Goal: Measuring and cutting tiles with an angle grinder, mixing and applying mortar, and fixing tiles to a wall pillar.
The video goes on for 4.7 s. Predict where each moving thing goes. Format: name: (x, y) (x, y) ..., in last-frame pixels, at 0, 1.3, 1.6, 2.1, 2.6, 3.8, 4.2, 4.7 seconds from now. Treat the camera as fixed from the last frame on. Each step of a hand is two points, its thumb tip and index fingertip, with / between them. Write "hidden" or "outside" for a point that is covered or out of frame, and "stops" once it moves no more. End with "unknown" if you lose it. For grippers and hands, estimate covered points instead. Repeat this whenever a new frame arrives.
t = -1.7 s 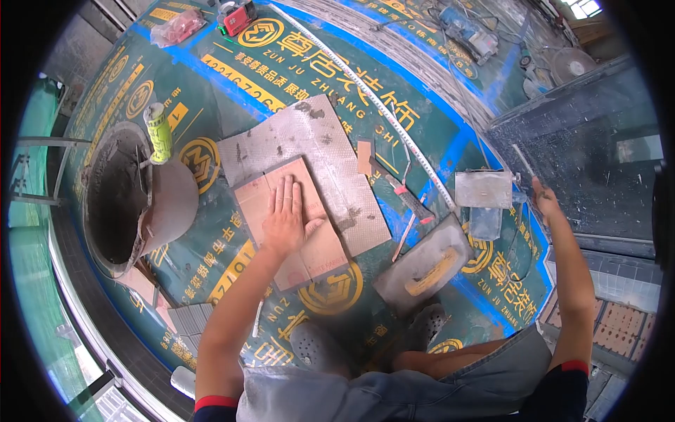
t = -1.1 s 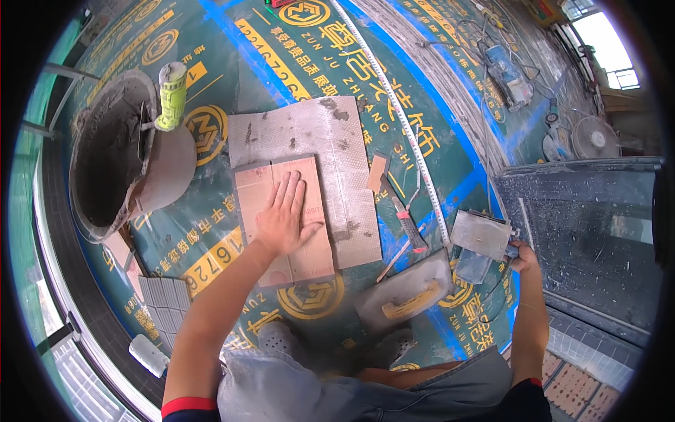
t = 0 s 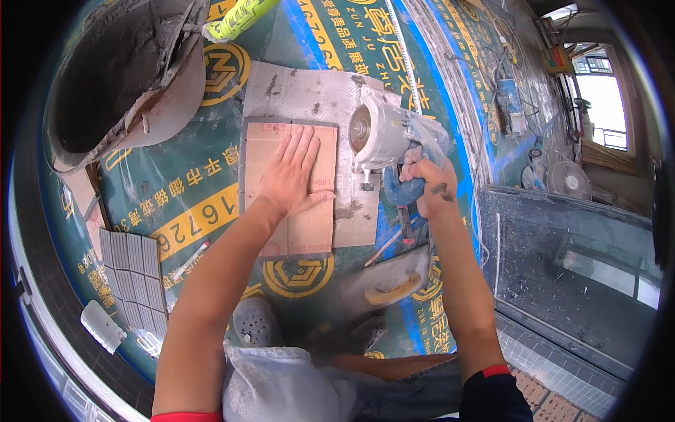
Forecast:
handheld electric tile cutter with blue handle: (399, 146) (375, 132) (374, 131) (373, 129) (371, 125) (369, 129) (369, 134) (370, 141)
right hand: (414, 169)/(413, 156) (388, 149)/(387, 142) (388, 147)/(386, 140) (386, 144)/(384, 139) (388, 138)/(386, 135) (389, 139)/(387, 137) (389, 146)/(389, 145) (389, 150)/(387, 149)

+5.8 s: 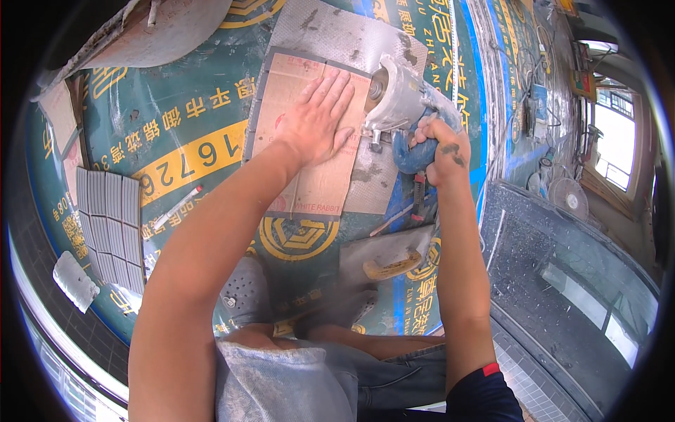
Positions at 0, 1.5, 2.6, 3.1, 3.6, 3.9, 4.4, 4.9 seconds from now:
handheld electric tile cutter with blue handle: (410, 109) (404, 122) (401, 129) (398, 132) (399, 135) (400, 135) (398, 135) (399, 142)
right hand: (426, 128)/(423, 124) (427, 139)/(422, 136) (423, 151)/(422, 144) (422, 155)/(417, 147) (421, 158)/(420, 153) (422, 159)/(421, 155) (419, 158)/(419, 155) (419, 164)/(417, 158)

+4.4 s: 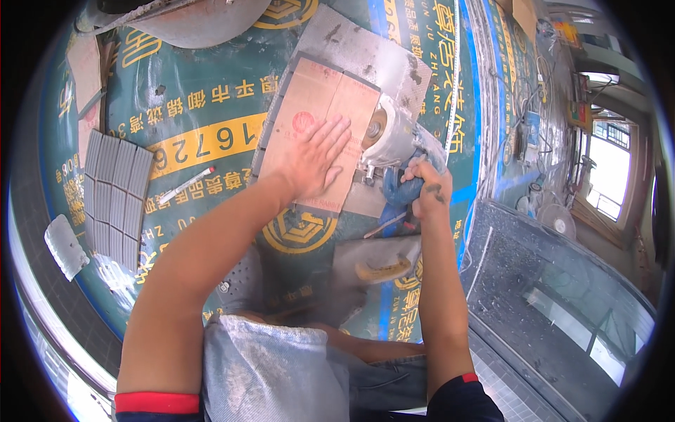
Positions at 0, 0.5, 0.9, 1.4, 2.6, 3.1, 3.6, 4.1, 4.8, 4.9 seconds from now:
handheld electric tile cutter with blue handle: (399, 145) (398, 151) (397, 154) (399, 155) (393, 166) (391, 171) (390, 177) (388, 179) (384, 182) (385, 184)
right hand: (416, 166)/(416, 164) (415, 172)/(414, 167) (414, 176)/(411, 168) (414, 175)/(411, 169) (410, 187)/(409, 183) (409, 193)/(407, 186) (407, 201)/(405, 193) (403, 206)/(400, 199) (401, 209)/(398, 202) (400, 210)/(398, 203)

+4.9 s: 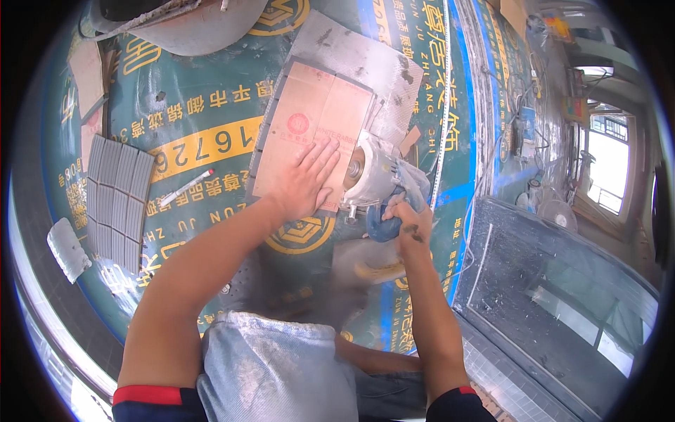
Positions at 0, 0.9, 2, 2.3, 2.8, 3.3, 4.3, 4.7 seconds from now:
handheld electric tile cutter with blue handle: (382, 183) (380, 191) (378, 203) (377, 205) (374, 207) (372, 210) (370, 216) (369, 222)
right hand: (397, 207)/(395, 201) (394, 216)/(392, 213) (390, 231)/(389, 222) (389, 232)/(388, 224) (386, 232)/(384, 227) (384, 239)/(384, 230) (381, 245)/(381, 236) (380, 252)/(379, 245)

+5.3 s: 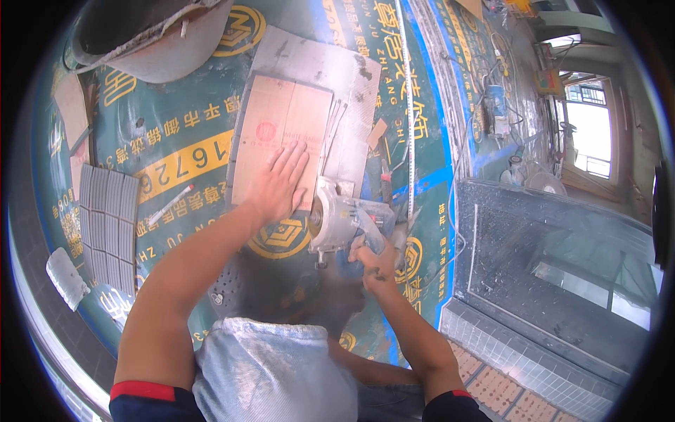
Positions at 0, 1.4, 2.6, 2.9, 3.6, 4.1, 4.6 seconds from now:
handheld electric tile cutter with blue handle: (347, 225) (421, 272) (445, 255) stops
bunch of thin tile offcut strips: (332, 135) (332, 135) (332, 135) (348, 165) (353, 166) (341, 224) (178, 114)
left hand: (303, 189)/(303, 153) (325, 183)/(339, 162) (333, 203)/(356, 201) (301, 169)/(305, 157) (285, 198)/(286, 193) (337, 209)/(333, 217) (165, 143)/(168, 131)
right hand: (360, 254)/(358, 249) (450, 286)/(442, 283) (327, 245)/(345, 227) (296, 225)/(315, 215) (325, 212)/(339, 208) (308, 272)/(311, 254) (315, 263)/(313, 257)

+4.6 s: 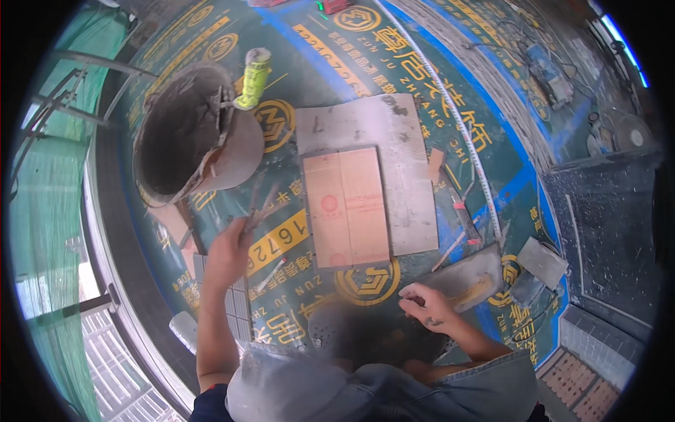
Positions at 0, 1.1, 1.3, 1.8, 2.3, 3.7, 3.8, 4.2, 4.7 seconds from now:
paper-backed grey mosaic tile sheet: (346, 207) (353, 204) (354, 206) (353, 207) (347, 103) (367, 192) stops
bunch of thin tile offcut strips: (251, 211) (222, 220) stops
trowel with yellow-green handle: (245, 95) (245, 95) (245, 95) (245, 95) (245, 95) (245, 95) (245, 95) (245, 95) (198, 79)
left hand: (249, 234)/(249, 225) (324, 164)/(318, 157) (318, 164)/(314, 160) (311, 159)/(307, 158) (306, 126)/(292, 117) (339, 260)/(334, 249) (328, 239)/(320, 230) (202, 211)/(199, 209) (143, 178)/(148, 175)
right hand: (402, 304)/(403, 297) (365, 155)/(375, 158) (361, 156)/(366, 157) (363, 151)/(379, 144) (387, 106)/(394, 90) (404, 250)/(399, 223) (386, 211)/(374, 176) (275, 89)/(267, 76) (216, 74)/(221, 53)

